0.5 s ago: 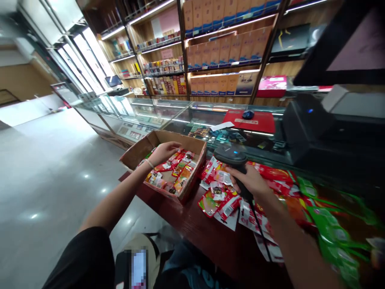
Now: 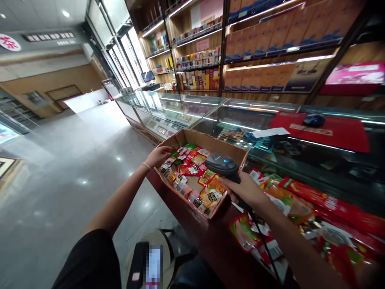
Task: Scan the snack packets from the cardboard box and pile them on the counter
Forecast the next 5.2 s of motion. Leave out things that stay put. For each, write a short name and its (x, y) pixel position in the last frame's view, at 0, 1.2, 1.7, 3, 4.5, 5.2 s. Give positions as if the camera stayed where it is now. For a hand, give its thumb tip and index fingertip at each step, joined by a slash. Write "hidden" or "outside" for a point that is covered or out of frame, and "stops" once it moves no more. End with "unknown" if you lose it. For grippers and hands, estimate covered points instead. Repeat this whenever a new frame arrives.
black handheld barcode scanner: (224, 169) (220, 163) (287, 208) hidden (285, 203) (276, 197)
small pink snack packet: hidden (177, 155) (227, 169) outside hidden hidden
red and orange snack pouch: hidden hidden hidden hidden (217, 189) (219, 179)
left hand: (171, 155)/(173, 151) (178, 161)/(177, 158) (226, 174)/(228, 160) outside (208, 180)/(208, 178) (211, 180)/(206, 177)
right hand: (217, 178)/(225, 182) (214, 172)/(219, 170) (280, 221)/(285, 204) unknown

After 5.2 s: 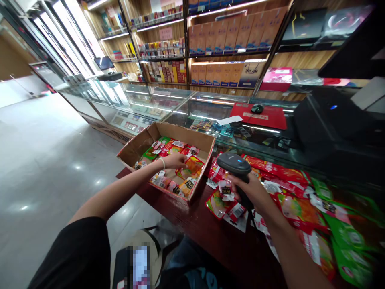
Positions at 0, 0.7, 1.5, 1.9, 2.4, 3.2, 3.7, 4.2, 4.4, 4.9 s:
black handheld barcode scanner: (236, 169) (253, 184) (303, 201) (345, 228) outside outside (265, 186) (210, 158) (212, 156) (217, 156)
red and orange snack pouch: (193, 165) (178, 147) (240, 164) (265, 181) (314, 217) (298, 213) stops
left hand: (186, 168)/(182, 166) (178, 146)/(188, 151) (244, 181)/(237, 176) (269, 195)/(260, 187) (322, 246)/(338, 252) (319, 253)/(327, 238) (191, 174)/(194, 165) (170, 168)/(173, 164) (181, 174)/(182, 173) (188, 187)/(187, 182)
right hand: (228, 176)/(234, 183) (242, 191)/(248, 204) (297, 213)/(295, 214) (341, 241)/(330, 231) outside outside (254, 194)/(261, 203) (204, 165)/(211, 169) (206, 164)/(212, 167) (211, 162)/(216, 168)

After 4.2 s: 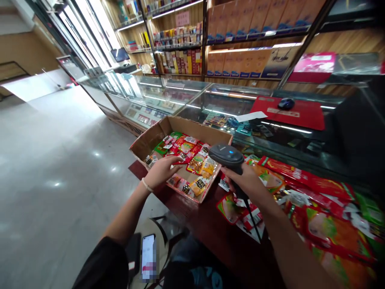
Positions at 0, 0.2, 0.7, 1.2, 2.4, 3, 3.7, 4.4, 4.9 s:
black handheld barcode scanner: (228, 160) (230, 158) (235, 157) (241, 163) (227, 183) (345, 235) outside outside (286, 190)
small yellow snack packet: (199, 185) (199, 185) (198, 187) (191, 151) (181, 156) (252, 180) (299, 200) (284, 197) (281, 198)
left hand: (182, 166)/(185, 162) (192, 173)/(194, 171) (199, 187)/(198, 182) (189, 151)/(187, 149) (183, 157)/(178, 141) (259, 189)/(254, 170) (284, 215)/(306, 204) (287, 218)/(304, 202) (203, 167)/(206, 158)
right hand: (220, 167)/(227, 171) (223, 165)/(229, 170) (228, 164)/(234, 170) (233, 173)/(239, 182) (222, 196)/(225, 189) (329, 244)/(333, 249) outside outside (273, 200)/(274, 206)

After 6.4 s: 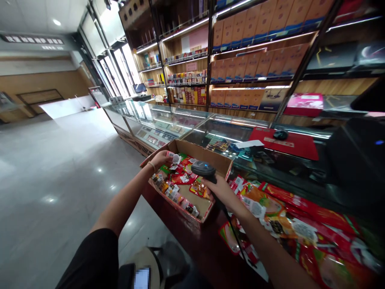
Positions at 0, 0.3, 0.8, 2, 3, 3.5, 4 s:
black handheld barcode scanner: (205, 172) (218, 178) (249, 205) outside (248, 201) (228, 182) (232, 180)
small clear and pink snack packet: (174, 158) (185, 162) (214, 178) (256, 222) hidden hidden hidden
left hand: (175, 158)/(174, 156) (183, 166)/(185, 159) (216, 186)/(216, 175) (269, 256)/(269, 230) (193, 190)/(196, 180) (187, 195)/(195, 193) (186, 208)/(191, 207)
right hand: (201, 179)/(205, 181) (213, 186)/(217, 183) (246, 218)/(247, 219) outside (240, 211)/(248, 226) (222, 191)/(227, 199) (226, 188)/(230, 196)

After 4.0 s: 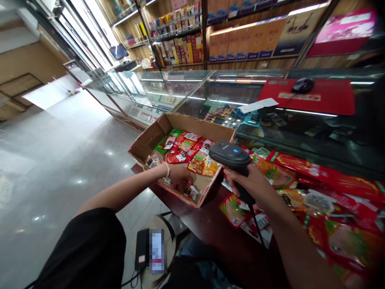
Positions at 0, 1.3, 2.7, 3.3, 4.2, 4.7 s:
black handheld barcode scanner: (232, 159) (269, 215) hidden hidden (264, 185) (206, 152)
small pink snack packet with black and white label: (191, 190) (188, 171) outside outside hidden hidden
left hand: (183, 189)/(188, 187) (185, 149)/(210, 149) (375, 236)/outside (382, 241)/outside (180, 159)/(184, 152) (166, 151)/(168, 144)
right hand: (223, 170)/(230, 178) (256, 235)/(260, 227) unknown

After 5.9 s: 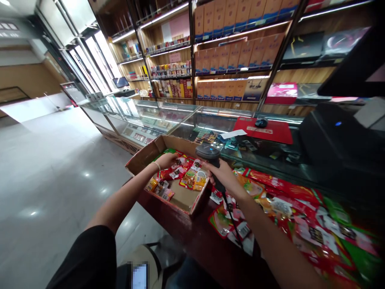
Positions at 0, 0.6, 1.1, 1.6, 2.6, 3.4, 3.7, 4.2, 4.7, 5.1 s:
black handheld barcode scanner: (209, 154) (226, 188) (218, 193) (223, 197) outside outside (332, 226) (201, 167) (192, 159) (192, 160)
small pink and white snack packet: (179, 161) (189, 172) (189, 172) (192, 176) outside outside outside hidden hidden hidden
left hand: (175, 162)/(177, 163) (182, 173)/(184, 161) (185, 174)/(185, 163) (187, 175)/(185, 163) outside (369, 248)/(363, 235) (251, 193)/(252, 185) (152, 167)/(155, 161) (167, 164)/(167, 154) (166, 164)/(166, 162)
right hand: (204, 163)/(208, 166) (220, 200)/(224, 204) (211, 206)/(217, 202) (218, 211)/(220, 206) outside outside (316, 234)/(317, 241) (196, 178)/(201, 178) (189, 167)/(193, 166) (189, 168)/(193, 168)

